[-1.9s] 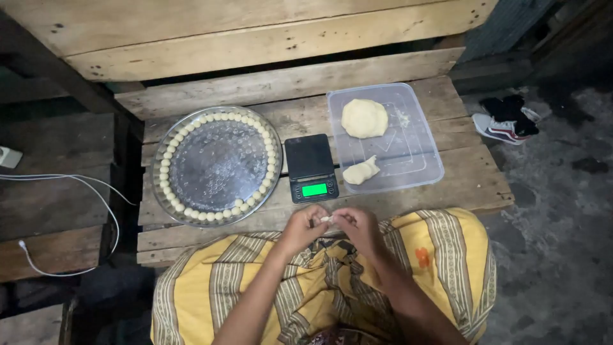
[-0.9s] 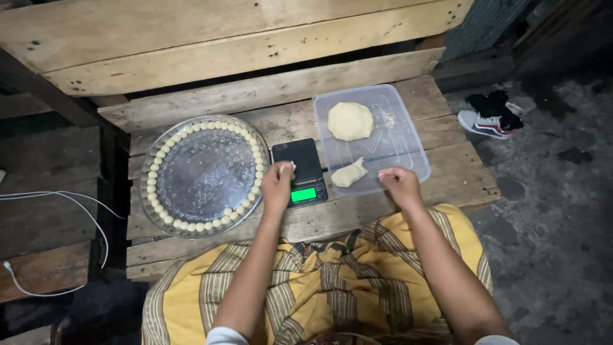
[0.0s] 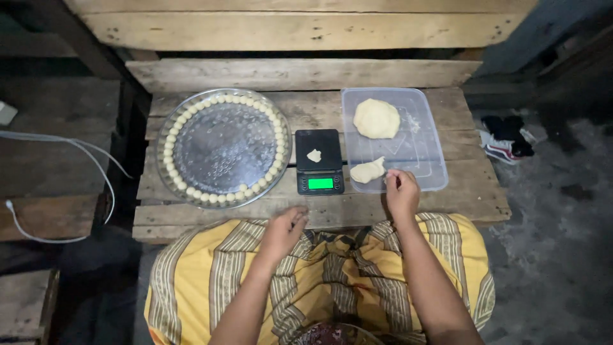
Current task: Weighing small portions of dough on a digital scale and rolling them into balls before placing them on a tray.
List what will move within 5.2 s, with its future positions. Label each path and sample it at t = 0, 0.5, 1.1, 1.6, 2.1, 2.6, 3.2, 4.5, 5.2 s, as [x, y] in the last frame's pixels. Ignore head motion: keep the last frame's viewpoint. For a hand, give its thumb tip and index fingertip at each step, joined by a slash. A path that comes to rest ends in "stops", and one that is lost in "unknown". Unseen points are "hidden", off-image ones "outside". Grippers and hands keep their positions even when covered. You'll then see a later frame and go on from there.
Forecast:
tiny dough scrap: hidden [380, 172] [386, 185] stops
left hand: [307, 218]/[307, 210] [309, 231]/[309, 223] [316, 230]/[313, 227] [314, 217]/[310, 219] [324, 162]/[303, 158] [320, 164]/[312, 158] [346, 247]/[360, 243] [370, 291]/[380, 252] [345, 269]/[344, 234]
right hand: [390, 176]/[388, 174] [382, 179]/[379, 175] [336, 212]/[337, 206] [337, 218]/[345, 216] [335, 212]/[345, 216] [342, 215]/[350, 217] [342, 311]/[335, 244] [371, 295]/[389, 248] [344, 342]/[352, 273]

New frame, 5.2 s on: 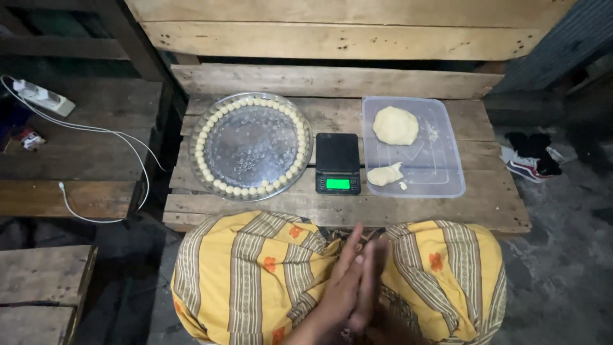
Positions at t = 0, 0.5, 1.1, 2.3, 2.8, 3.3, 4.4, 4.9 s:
oblong dough chunk: [384, 175] [384, 175] [384, 175] [384, 175] [384, 175] [382, 179] [398, 164] [337, 252]
left hand: [363, 252]/[362, 224] [356, 272]/[358, 249] [316, 240]/[316, 230] [275, 182]/[275, 179] [306, 208]/[306, 203] [314, 222]/[310, 224] [320, 225]/[318, 226] [342, 252]/[341, 238]
right hand: [360, 315]/[369, 253] [367, 288]/[384, 257] [361, 254]/[374, 218] [355, 236]/[367, 210] [410, 189]/[411, 189] [395, 178]/[393, 169] [404, 165]/[410, 160] [343, 245]/[343, 238]

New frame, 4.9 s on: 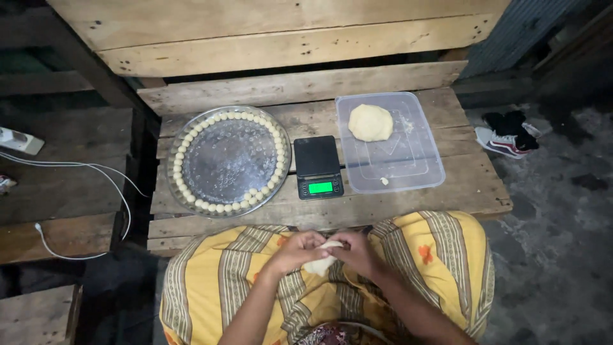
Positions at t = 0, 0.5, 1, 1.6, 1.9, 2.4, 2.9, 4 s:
oblong dough chunk: [324, 257] [328, 254] [341, 213] [371, 164] [365, 165] stops
small dough portion: hidden [343, 232] [406, 186] [390, 183] [381, 182] [332, 237] [337, 236] [336, 234]
left hand: [328, 257]/[326, 243] [335, 249]/[334, 249] [352, 217]/[343, 205] [376, 194]/[376, 170] [357, 233]/[354, 208] [332, 245]/[334, 233] [340, 242]/[340, 230] [335, 240]/[337, 231]
right hand: [329, 250]/[328, 242] [340, 236]/[338, 231] [404, 187]/[403, 184] [390, 186]/[390, 183] [385, 183]/[387, 174] [339, 243]/[332, 236] [342, 238]/[341, 235] [340, 232]/[338, 230]

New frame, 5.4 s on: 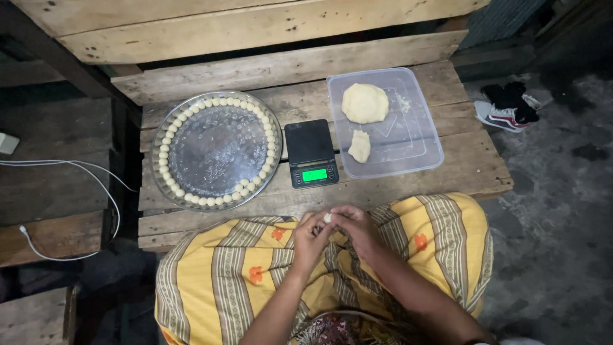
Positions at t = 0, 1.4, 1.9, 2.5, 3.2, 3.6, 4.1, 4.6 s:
oblong dough chunk: [359, 146] [359, 146] [359, 146] [367, 140] [318, 225] [315, 227] [355, 169] [357, 152]
small dough portion: [328, 218] [305, 141] stops
left hand: [336, 223]/[330, 210] [310, 142]/[307, 137] [314, 193]/[311, 179] [307, 242]/[303, 220] [325, 221]/[320, 209] [328, 220]/[321, 216] [319, 215]/[318, 208] [321, 214]/[322, 207]
right hand: [332, 216]/[332, 210] [341, 201]/[339, 195] [354, 184]/[361, 171] [375, 149]/[375, 144] [336, 215]/[333, 208] [328, 216]/[329, 210] [369, 167]/[370, 164] [328, 148]/[327, 139]

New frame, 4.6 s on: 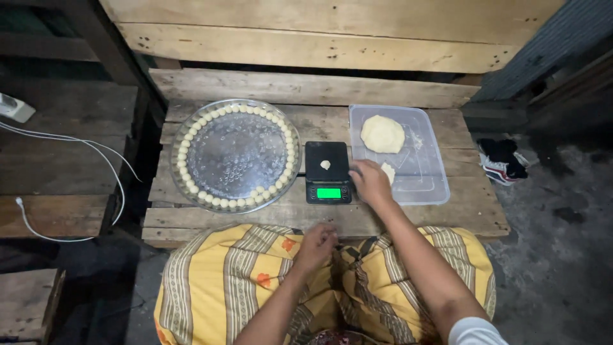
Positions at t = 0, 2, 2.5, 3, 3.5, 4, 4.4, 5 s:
left hand: [336, 235]/[336, 228] [324, 294]/[320, 252] [341, 258]/[340, 241] [345, 304]/[338, 282] [323, 258]/[333, 239] [314, 257]/[324, 231] [304, 286]/[312, 261] [238, 182]/[238, 185]
right hand: [351, 173]/[351, 165] [328, 263]/[333, 233] [319, 252]/[337, 236] [345, 248]/[356, 242] [327, 227]/[342, 215] [322, 233]/[333, 209] [313, 251]/[323, 220] [339, 240]/[343, 208]

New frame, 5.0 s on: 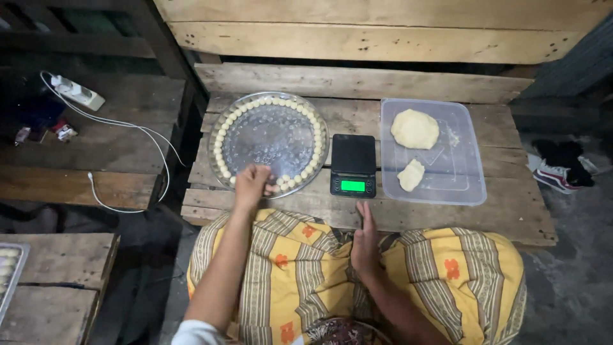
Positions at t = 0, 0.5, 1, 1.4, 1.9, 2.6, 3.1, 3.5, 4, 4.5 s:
oblong dough chunk: [411, 175] [411, 175] [411, 175] [411, 175] [417, 184] [360, 236] [356, 242] [361, 239] [346, 219] [419, 169]
small dough portion: hidden hidden hidden hidden hidden hidden hidden hidden [456, 215] [445, 199]
left hand: [267, 170]/[268, 173] [274, 177]/[273, 177] [281, 188]/[283, 177] [290, 190]/[294, 181] [296, 192]/[300, 179] [364, 233]/[365, 225] [369, 235]/[363, 233] [372, 231]/[367, 227] [347, 212]/[343, 211] [412, 178]/[413, 171]
right hand: [359, 233]/[367, 202] [358, 229]/[363, 204] [404, 191]/[414, 179] [432, 170]/[440, 157] [413, 182]/[423, 171] [367, 224]/[366, 218] [366, 220]/[366, 233] [372, 217]/[374, 235] [477, 198]/[458, 216] [464, 206]/[453, 207]

